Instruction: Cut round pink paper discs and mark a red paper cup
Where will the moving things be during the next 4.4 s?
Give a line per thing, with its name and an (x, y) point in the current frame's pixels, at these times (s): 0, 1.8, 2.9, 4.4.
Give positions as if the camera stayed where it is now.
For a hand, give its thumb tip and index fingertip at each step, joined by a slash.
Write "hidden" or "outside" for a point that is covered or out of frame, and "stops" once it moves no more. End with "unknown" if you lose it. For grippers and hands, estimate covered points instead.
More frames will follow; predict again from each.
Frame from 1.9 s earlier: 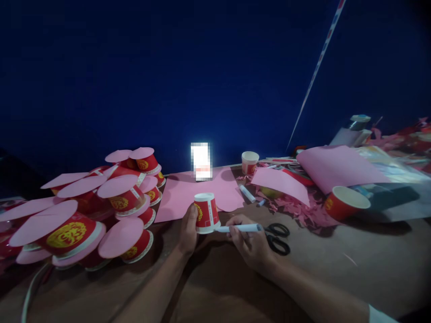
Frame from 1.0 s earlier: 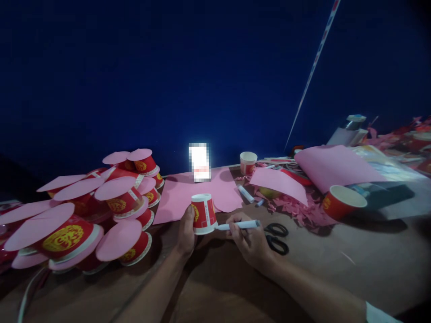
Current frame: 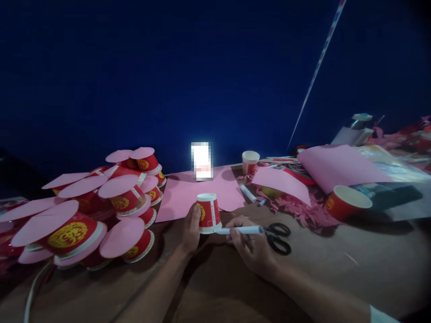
red paper cup: (208, 213) (206, 213) (201, 216) (203, 220)
white marker pen: (239, 231) (240, 223) (239, 246) (232, 252)
left hand: (198, 207)/(206, 209) (193, 207)/(203, 207) (188, 214)/(200, 211) (194, 218)/(200, 214)
right hand: (233, 230)/(229, 231) (234, 223)/(232, 226) (232, 243)/(224, 234) (224, 252)/(216, 246)

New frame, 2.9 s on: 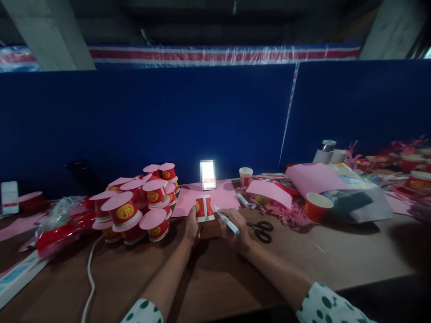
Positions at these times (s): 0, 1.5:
right hand: (223, 220)/(218, 213) (218, 226)/(212, 222)

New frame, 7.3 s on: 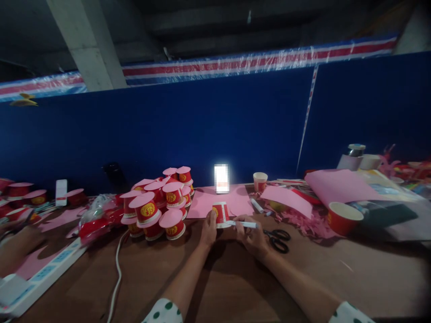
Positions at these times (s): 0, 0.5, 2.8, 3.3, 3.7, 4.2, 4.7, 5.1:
right hand: (237, 223)/(233, 225) (237, 226)/(233, 223) (240, 208)/(242, 222) unknown

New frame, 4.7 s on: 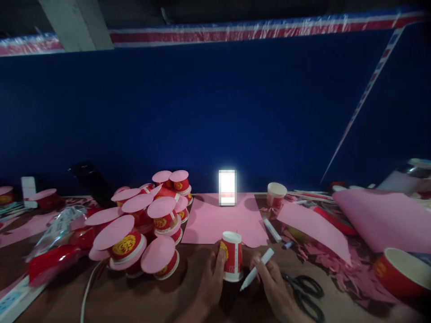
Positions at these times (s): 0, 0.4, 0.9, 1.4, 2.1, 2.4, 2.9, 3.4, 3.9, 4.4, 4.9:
red paper cup: (232, 256) (232, 256) (229, 253) (227, 237) (226, 239) (226, 235) stops
white marker pen: (257, 269) (257, 270) (257, 271) (260, 268) (251, 273) (249, 273) (249, 261) (249, 266) (251, 260) (256, 251) (253, 249)
left hand: (223, 251)/(224, 242) (223, 251)/(225, 244) (219, 246)/(222, 239) (220, 234)/(224, 230) (217, 233)/(225, 231) (217, 231)/(228, 230) (217, 233)/(228, 231) (217, 233)/(231, 233) (216, 233)/(229, 231) stops
right hand: (256, 254)/(258, 274) (255, 256)/(258, 273) (255, 257)/(257, 275) (257, 254)/(253, 268) (254, 264)/(244, 273) (266, 259)/(244, 267) (257, 271)/(248, 252) (254, 270)/(249, 256) (254, 269)/(251, 266) (259, 262)/(259, 249) (260, 261)/(259, 251)

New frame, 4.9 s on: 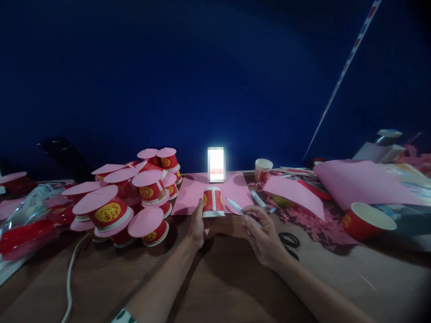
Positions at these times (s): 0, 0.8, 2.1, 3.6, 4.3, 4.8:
red paper cup: (213, 202) (216, 205) (220, 209) stops
white marker pen: (238, 209) (249, 220) (245, 221) stops
left hand: (204, 199)/(214, 200) (208, 202)/(218, 203) (212, 204)/(221, 208) (212, 204)/(221, 207) (213, 204)/(221, 210) (213, 204)/(220, 211)
right hand: (244, 218)/(243, 211) (246, 215)/(245, 215) (242, 219)/(235, 216) stops

